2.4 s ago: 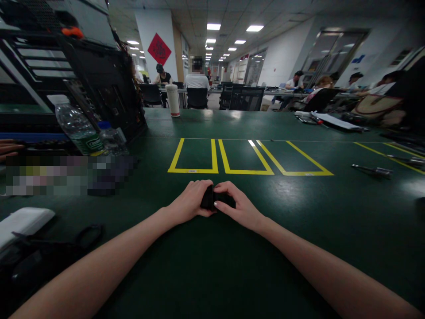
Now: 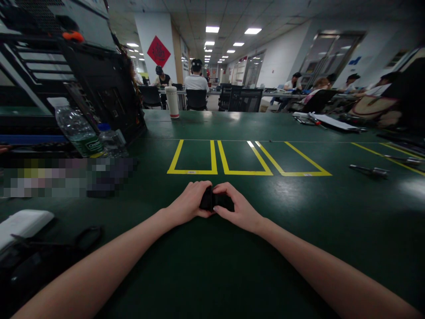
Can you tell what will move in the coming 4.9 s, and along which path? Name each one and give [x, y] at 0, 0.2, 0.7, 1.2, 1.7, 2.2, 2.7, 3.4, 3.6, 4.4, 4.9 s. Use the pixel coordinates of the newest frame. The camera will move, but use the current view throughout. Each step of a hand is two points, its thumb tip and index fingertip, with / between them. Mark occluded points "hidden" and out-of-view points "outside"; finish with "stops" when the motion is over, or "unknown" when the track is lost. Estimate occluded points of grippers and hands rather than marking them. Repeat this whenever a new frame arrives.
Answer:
right hand: [218, 209]/[214, 195] [217, 204]/[213, 192] [217, 206]/[213, 194] [216, 208]/[214, 194] [217, 208]/[216, 193] [212, 205]/[213, 196] [214, 203]/[211, 197] [214, 202]/[211, 196] [213, 204]/[210, 198] [215, 200]/[212, 192] [216, 200]/[212, 197]

